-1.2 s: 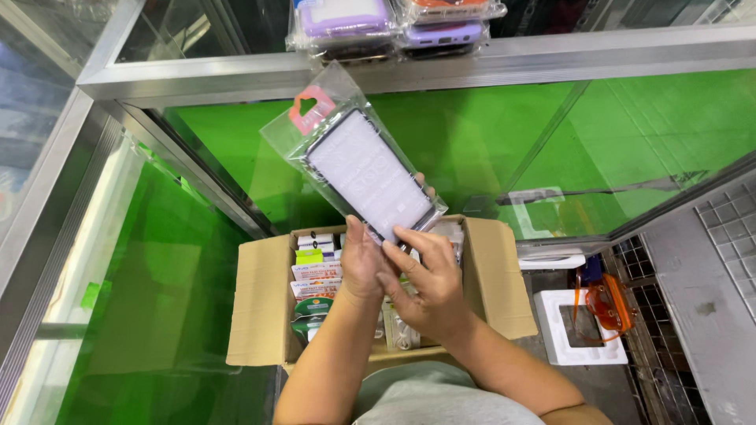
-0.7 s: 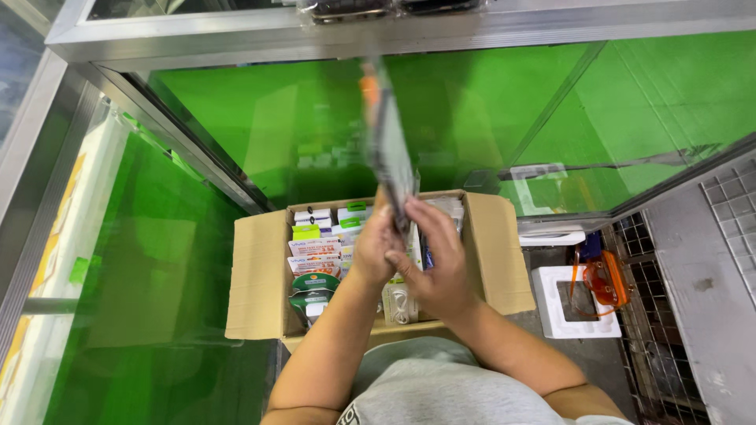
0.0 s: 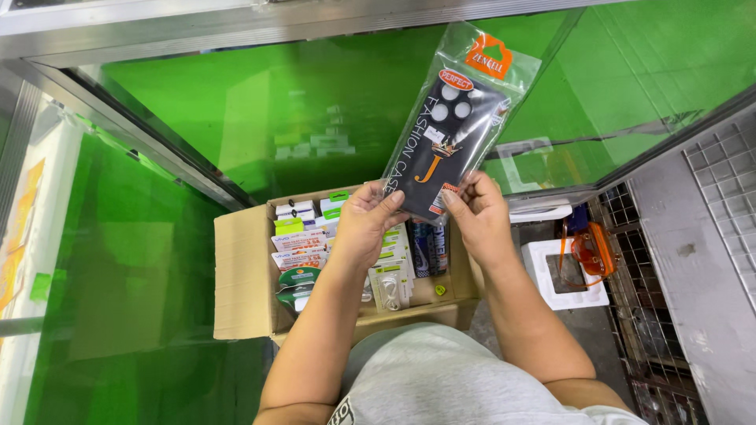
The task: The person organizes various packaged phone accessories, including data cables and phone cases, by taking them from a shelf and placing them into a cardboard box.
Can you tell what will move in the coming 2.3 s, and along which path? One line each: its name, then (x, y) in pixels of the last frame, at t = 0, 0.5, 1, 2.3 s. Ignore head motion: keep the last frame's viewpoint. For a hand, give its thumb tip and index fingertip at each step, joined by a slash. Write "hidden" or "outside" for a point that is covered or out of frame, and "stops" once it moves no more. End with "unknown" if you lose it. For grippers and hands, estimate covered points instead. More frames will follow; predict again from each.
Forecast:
black phone case in clear packaging: (455, 128) (455, 201) (445, 229) (432, 246)
left hand: (398, 194)/(397, 188) (416, 239)/(411, 228) (423, 249)/(415, 224) (376, 202)/(373, 188)
right hand: (448, 196)/(454, 180) (504, 178)/(515, 141) (469, 222)/(463, 212) (445, 193)/(445, 187)

